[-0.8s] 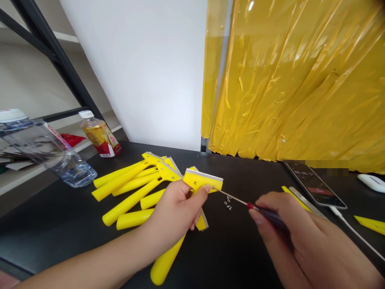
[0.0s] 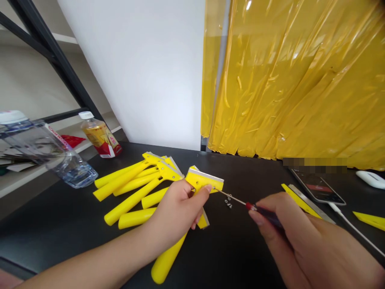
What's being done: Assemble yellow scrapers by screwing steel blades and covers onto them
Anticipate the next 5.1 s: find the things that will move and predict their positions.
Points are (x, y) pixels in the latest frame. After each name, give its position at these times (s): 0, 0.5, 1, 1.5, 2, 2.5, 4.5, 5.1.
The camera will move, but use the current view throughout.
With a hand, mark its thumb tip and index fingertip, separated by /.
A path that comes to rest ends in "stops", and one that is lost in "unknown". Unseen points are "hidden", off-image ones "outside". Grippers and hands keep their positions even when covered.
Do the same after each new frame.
yellow scraper with steel blade: (188, 214) (186, 213) (186, 211) (189, 209) (193, 208) (199, 214) (198, 206) (197, 207)
screwdriver with red and dark blue handle: (251, 207) (247, 211) (247, 206) (245, 200) (249, 204) (252, 208) hidden (266, 188)
left hand: (210, 186)/(200, 216) (211, 188)/(199, 211) (211, 191)/(200, 208) (208, 181)/(202, 197) (206, 176)/(208, 183) (215, 186)/(219, 199) (209, 179)/(205, 188) (210, 179)/(206, 188)
right hand: (257, 219)/(259, 211) (251, 220)/(252, 217) (250, 215)/(252, 217) (250, 209)/(242, 203) (247, 205)/(231, 197) (248, 204)/(247, 208) unknown

